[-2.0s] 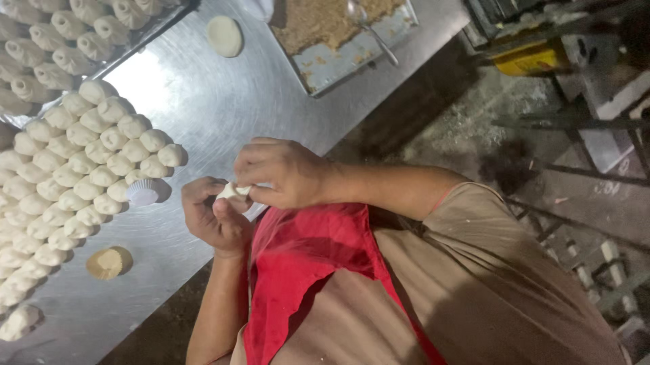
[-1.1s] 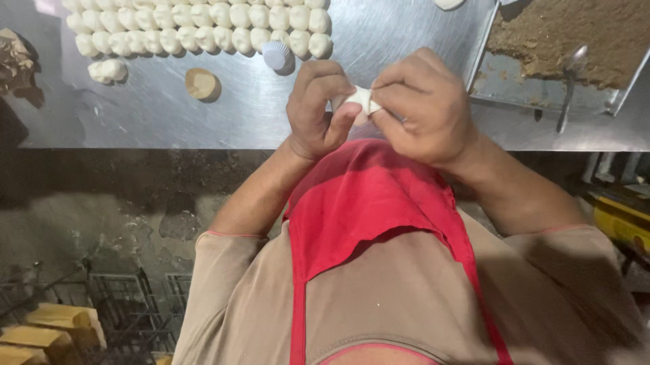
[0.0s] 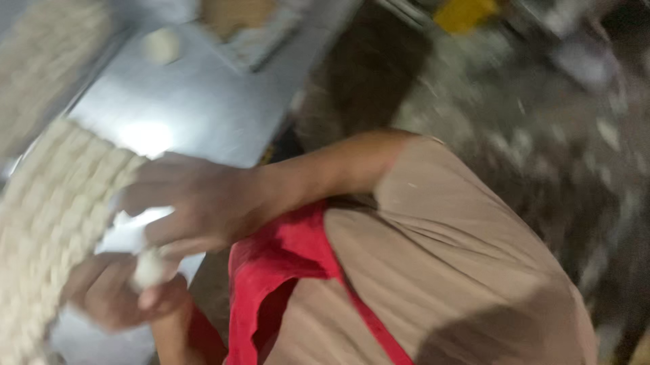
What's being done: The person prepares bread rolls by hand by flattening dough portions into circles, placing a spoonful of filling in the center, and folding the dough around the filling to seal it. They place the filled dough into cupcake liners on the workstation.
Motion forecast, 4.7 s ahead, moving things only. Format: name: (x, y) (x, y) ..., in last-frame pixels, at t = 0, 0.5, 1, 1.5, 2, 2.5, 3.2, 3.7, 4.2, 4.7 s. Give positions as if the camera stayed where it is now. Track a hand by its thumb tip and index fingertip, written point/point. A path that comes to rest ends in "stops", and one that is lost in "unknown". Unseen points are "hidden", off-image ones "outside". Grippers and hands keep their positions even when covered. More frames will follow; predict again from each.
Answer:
pleated filled dough bun: (149, 268) (136, 218) (56, 269) (69, 254) (47, 288) (26, 357) (131, 250) (179, 171) (85, 194) (64, 252)
stack of white cupcake liners: (91, 187) (91, 187) (91, 187) (91, 187) (91, 187) (91, 187) (91, 187) (93, 195) (94, 203) (99, 233)
left hand: (172, 274)/(146, 245) (156, 230)/(118, 200) (65, 274)/(47, 249) (37, 274)/(50, 241) (69, 296)/(9, 287) outside (104, 242)/(111, 229) (97, 161)/(80, 149) (71, 213)/(76, 191) (51, 242)/(67, 212)
right hand: (161, 251)/(146, 234) (133, 219)/(129, 204) (87, 239)/(50, 244) (105, 220)/(68, 227) (64, 258)/(23, 263) (65, 323)/(16, 319) (133, 239)/(116, 239) (180, 165)/(171, 156) (96, 182)/(81, 180) (70, 243)/(50, 245)

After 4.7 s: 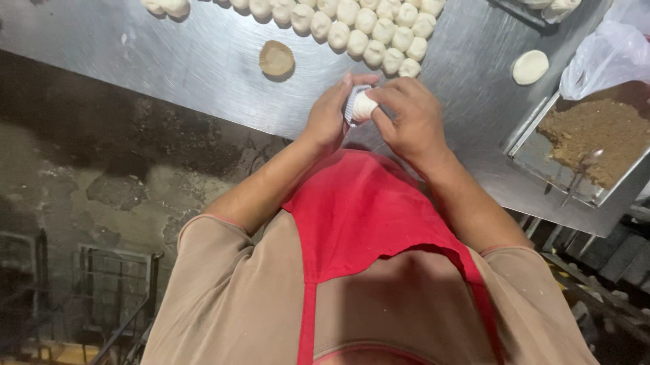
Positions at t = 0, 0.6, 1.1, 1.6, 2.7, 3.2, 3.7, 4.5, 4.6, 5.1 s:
pleated filled dough bun: (365, 104) (390, 97) (377, 112) (373, 125) outside hidden hidden hidden hidden hidden
round white dough wrapper: (530, 67) (530, 67) (530, 67) (530, 67) (530, 67) (530, 67) (530, 67) (530, 67) (530, 67) (504, 69)
stack of white cupcake liners: (354, 105) (323, 80) (302, 64) stops
single white cupcake liner: hidden (376, 94) (372, 113) (369, 130) outside hidden hidden hidden hidden hidden
metal spoon: (580, 177) (580, 177) (580, 177) (580, 177) (580, 177) (580, 177) (580, 177) (580, 177) (580, 177) (571, 189)
left hand: (346, 74)/(376, 78) (354, 66)/(366, 59) (377, 88)/(382, 74) (378, 86)/(385, 102) (322, 14)/(334, 16) (257, 13)/(266, 8) outside (405, 46)/(412, 19) (459, 71)/(471, 53) (497, 69)/(495, 60)
right hand: (375, 107)/(373, 94) (399, 100)/(398, 92) (384, 116)/(382, 101) (380, 133)/(378, 118) outside unknown

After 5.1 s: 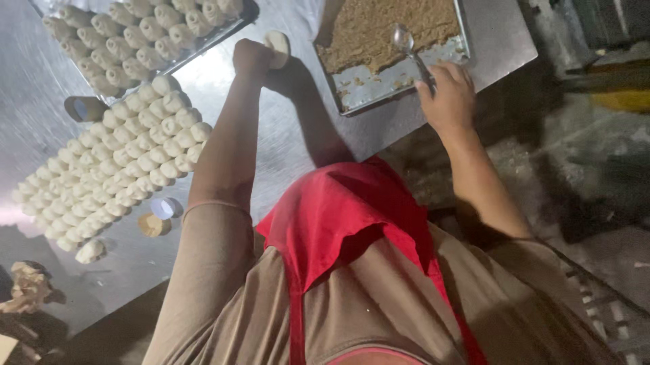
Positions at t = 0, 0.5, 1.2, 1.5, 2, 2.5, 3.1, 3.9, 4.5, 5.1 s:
round white dough wrapper: (276, 50) (269, 82) (247, 155) (250, 157) (259, 152) (293, 113) (326, 96) (283, 109) (248, 152) (221, 175)
metal spoon: (416, 59) (404, 58) (393, 52) (400, 55) (413, 60) (388, 75) (354, 96) (395, 56) stops
left hand: (272, 56)/(264, 53) (267, 88)/(267, 76) (244, 162)/(244, 147) (249, 161)/(248, 144) (257, 154)/(257, 139) (288, 110)/(296, 104) (330, 92)/(326, 80) (287, 121)/(284, 96) (243, 169)/(240, 138) (208, 191)/(207, 160)
right hand: (418, 84)/(428, 69) (414, 76)/(412, 67) (403, 61)/(404, 62) (403, 54)/(400, 49) (412, 66)/(409, 58) (387, 80)/(381, 71) (360, 98)/(352, 92) (401, 72)/(401, 70) (280, 160)/(261, 125) (233, 189)/(212, 175)

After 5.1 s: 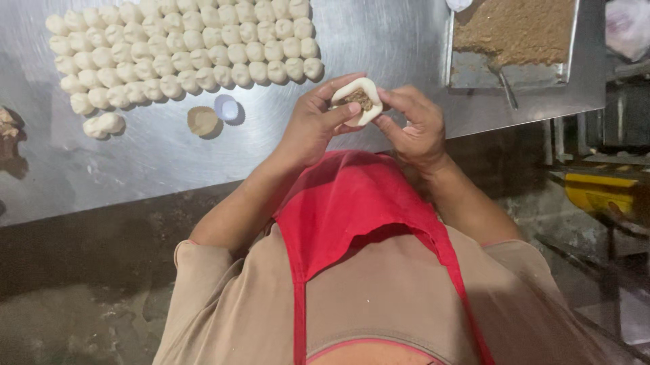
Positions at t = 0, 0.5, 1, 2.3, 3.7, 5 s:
round white dough wrapper: (357, 101) (394, 96) (369, 86) (341, 77) (326, 60) (298, 91)
left hand: (355, 106)/(361, 79) (383, 106)/(394, 77) (364, 99)/(354, 39) (334, 78)/(310, 26) (322, 77)/(301, 46) (271, 87)/(281, 78)
right hand: (375, 116)/(378, 91) (404, 105)/(415, 79) (386, 93)/(385, 70) (362, 79)/(360, 67) (350, 68)/(343, 57) (313, 95)/(309, 77)

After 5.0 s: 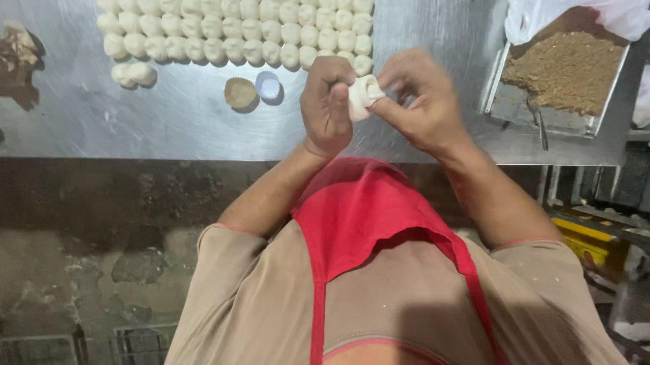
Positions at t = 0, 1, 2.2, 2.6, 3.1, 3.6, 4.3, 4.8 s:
round white dough wrapper: (364, 96) (364, 102) (365, 117) (353, 118) (360, 112) (343, 105) (326, 111) (304, 125)
left hand: (343, 87)/(350, 80) (354, 93)/(351, 87) (361, 159)/(356, 92) (375, 127)/(355, 101) (360, 126)/(350, 87) (327, 123)/(333, 84) (331, 168)/(300, 94) (319, 167)/(291, 97)
right hand: (375, 103)/(376, 85) (381, 105)/(386, 88) (387, 118)/(378, 103) (376, 127)/(385, 120) (385, 118)/(379, 103) (362, 105)/(353, 92) (337, 114)/(335, 101) (321, 121)/(316, 105)

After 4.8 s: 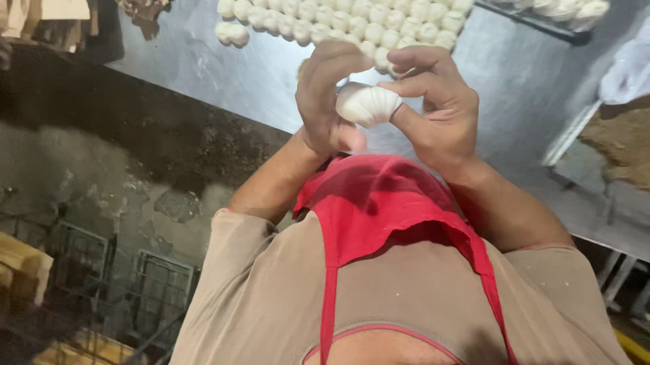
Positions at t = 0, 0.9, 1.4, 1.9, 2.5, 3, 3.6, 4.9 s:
round white dough wrapper: (368, 104) (376, 119) (325, 119) (332, 78) (397, 128) (459, 100) (448, 108) (416, 48)
stack of white cupcake liners: (363, 42) (363, 42) (363, 42) (363, 42) (369, 113) (416, 81) (348, 90) (348, 90)
left hand: (372, 146)/(365, 74) (360, 88)/(375, 86) (308, 91)/(323, 105) (242, 116)/(252, 111) (392, 97)/(415, 115) (410, 67)/(415, 61) (442, 80)/(444, 79) (414, 29)/(421, 55)
right hand: (383, 107)/(384, 89) (390, 122)/(391, 108) (339, 120)/(333, 105) (339, 73)/(338, 69) (407, 127)/(410, 118) (465, 112)/(468, 105) (456, 103)/(455, 92) (421, 36)/(421, 20)

